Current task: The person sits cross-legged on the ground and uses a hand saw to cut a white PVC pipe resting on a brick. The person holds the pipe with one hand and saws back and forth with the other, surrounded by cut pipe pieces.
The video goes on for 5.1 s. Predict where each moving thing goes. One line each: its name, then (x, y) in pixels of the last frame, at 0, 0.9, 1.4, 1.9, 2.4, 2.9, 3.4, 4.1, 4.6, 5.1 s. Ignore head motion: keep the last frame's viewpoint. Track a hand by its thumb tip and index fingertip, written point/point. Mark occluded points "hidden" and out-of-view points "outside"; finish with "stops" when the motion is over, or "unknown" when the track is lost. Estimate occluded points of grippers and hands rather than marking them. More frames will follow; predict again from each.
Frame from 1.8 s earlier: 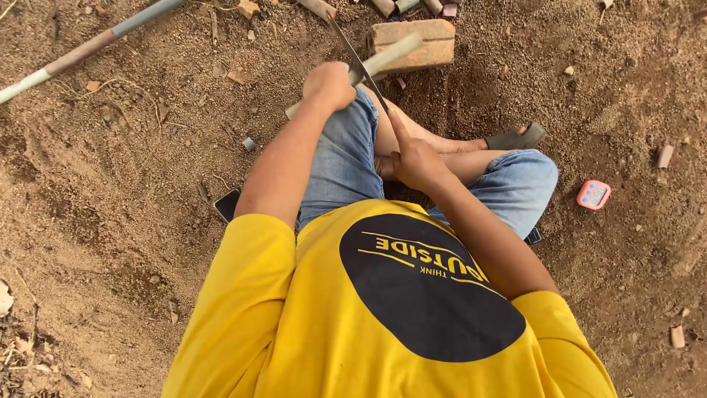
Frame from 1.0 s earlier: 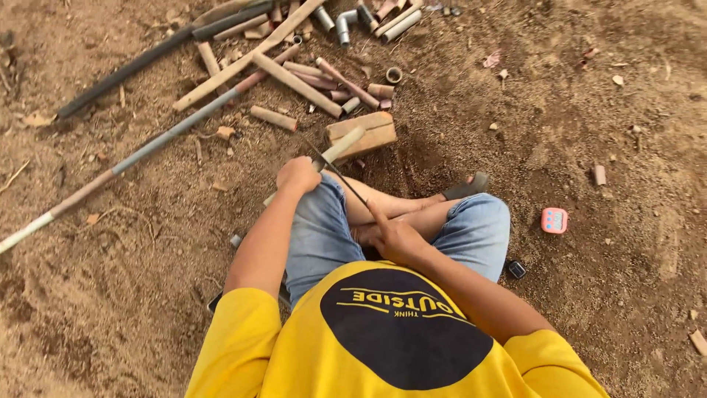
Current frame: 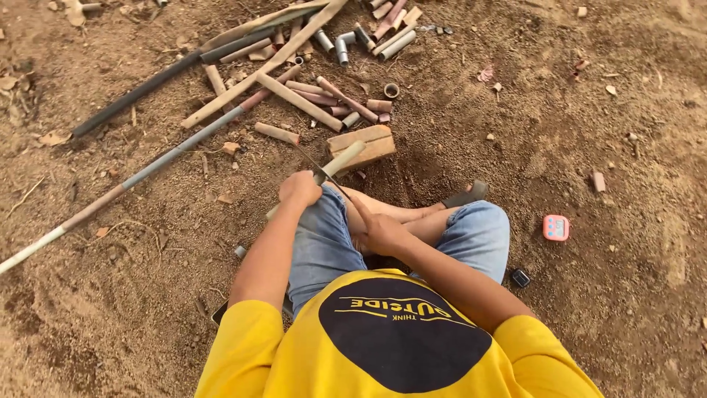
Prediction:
thin dark hand saw blade: (329, 180) (338, 183) (351, 197) (344, 182) (331, 167) (333, 170) (356, 193) (346, 183) stops
left hand: (316, 187)/(311, 182) (316, 189)/(313, 186) (321, 192)/(318, 186) stops
right hand: (362, 236)/(354, 196) (378, 242)/(372, 204) (385, 259)/(381, 217) (382, 255)/(380, 212) (368, 233)/(364, 194) (373, 236)/(366, 194) (396, 257)/(389, 216) (388, 232)/(386, 210) (392, 242)/(390, 224) (394, 239)/(387, 213)

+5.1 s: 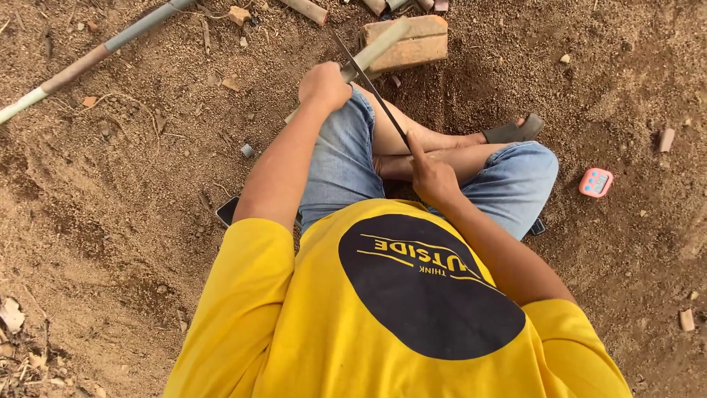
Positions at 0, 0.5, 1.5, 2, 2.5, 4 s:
thin dark hand saw blade: (372, 90) (359, 73) (377, 96) (387, 109) (382, 108) (375, 94)
right hand: (414, 163)/(413, 132) (404, 155)/(397, 117) (416, 171)/(412, 138) (424, 183)/(423, 148) (420, 181)/(417, 150) (417, 173)/(413, 135)

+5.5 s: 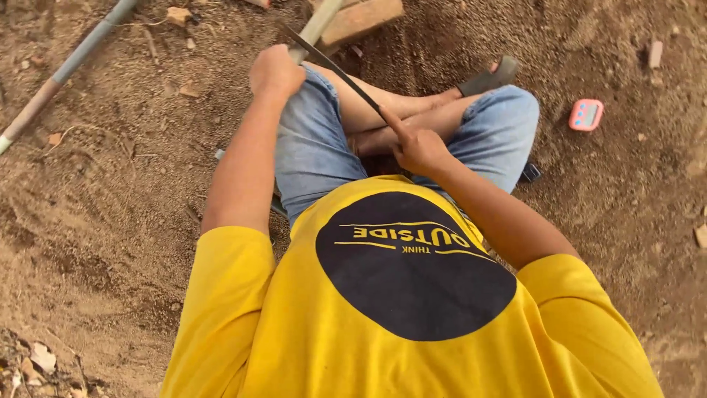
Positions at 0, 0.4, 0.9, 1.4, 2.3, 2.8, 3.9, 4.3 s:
thin dark hand saw blade: (334, 69) (332, 70) (332, 73) (349, 92) (330, 81) (332, 80) (348, 79) (354, 86)
left hand: (297, 66)/(290, 66) (294, 65)/(288, 69) (291, 76)/(288, 72) (298, 68)/(292, 67) (294, 82)/(291, 81) (294, 79)/(294, 77) (301, 75)/(301, 71) (300, 66)/(299, 70)
right hand: (399, 145)/(384, 105) (385, 149)/(377, 108) (391, 120)/(377, 109) (397, 134)/(385, 120) (375, 116)/(367, 107) (380, 116)/(373, 105) (401, 121)/(387, 116) (403, 127)/(389, 121)

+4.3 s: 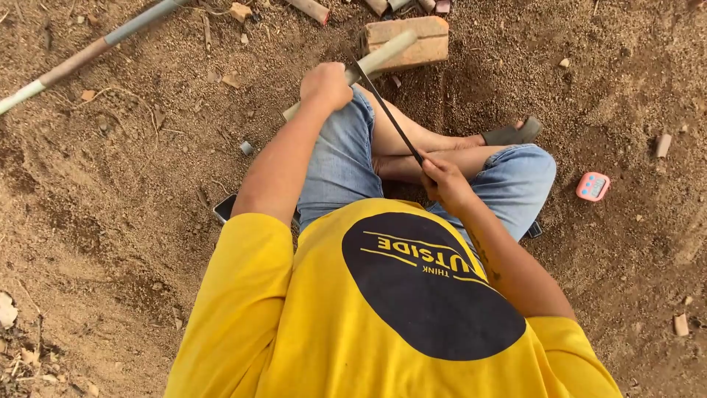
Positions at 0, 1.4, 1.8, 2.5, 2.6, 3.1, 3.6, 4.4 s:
thin dark hand saw blade: (389, 114) (381, 102) (372, 89) (385, 109) (386, 111) (381, 104) (361, 71) (371, 97)
right hand: (427, 161)/(414, 153) (421, 155)/(422, 169) (411, 144)/(399, 151) (426, 167)/(420, 148) (430, 172)/(424, 144) (419, 184)/(414, 150) (405, 166)/(401, 125) (402, 179)/(403, 137)

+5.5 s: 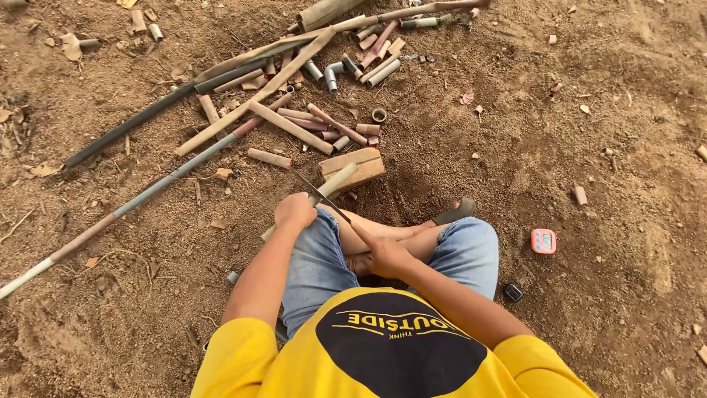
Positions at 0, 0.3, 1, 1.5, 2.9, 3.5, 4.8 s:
off-white PVC pipe: (313, 199) (312, 199) (315, 198) (317, 197) (327, 200) (324, 197) (324, 193)
thin dark hand saw blade: (323, 197) (327, 199) (323, 193) (332, 198) (324, 189) (324, 188) (351, 205)
right hand: (364, 260)/(353, 223) (373, 261)/(362, 224) (362, 253)/(350, 216) (375, 262)/(366, 225) (368, 250)/(358, 215) (363, 250)/(354, 212) (392, 254)/(384, 221)

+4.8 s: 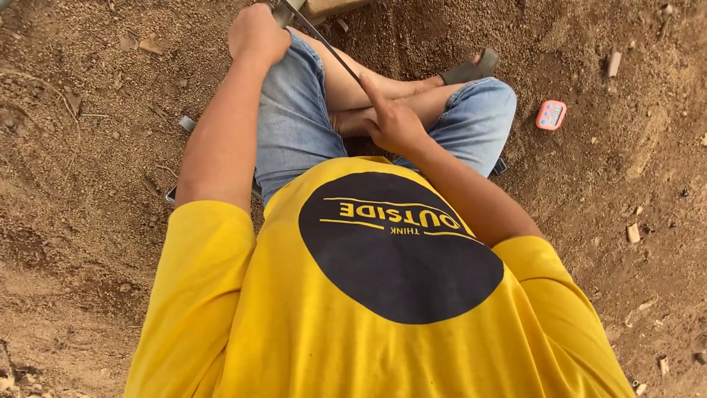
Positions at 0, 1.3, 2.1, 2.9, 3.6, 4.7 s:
off-white PVC pipe: (282, 14) (284, 22) (287, 22) (299, 40) (296, 33) (295, 35)
thin dark hand saw blade: (325, 43) (329, 58) (354, 72) (312, 44) (323, 53) (293, 17)
left hand: (275, 35)/(270, 28) (277, 42)/(278, 39) (291, 36)/(280, 36) (310, 45)/(286, 46) (297, 45)/(283, 43) (288, 47)/(283, 42)
right hand: (370, 120)/(367, 75) (375, 138)/(373, 96) (399, 142)/(398, 117) (362, 113)/(355, 101) (381, 133)/(366, 97) (349, 101)/(337, 59)

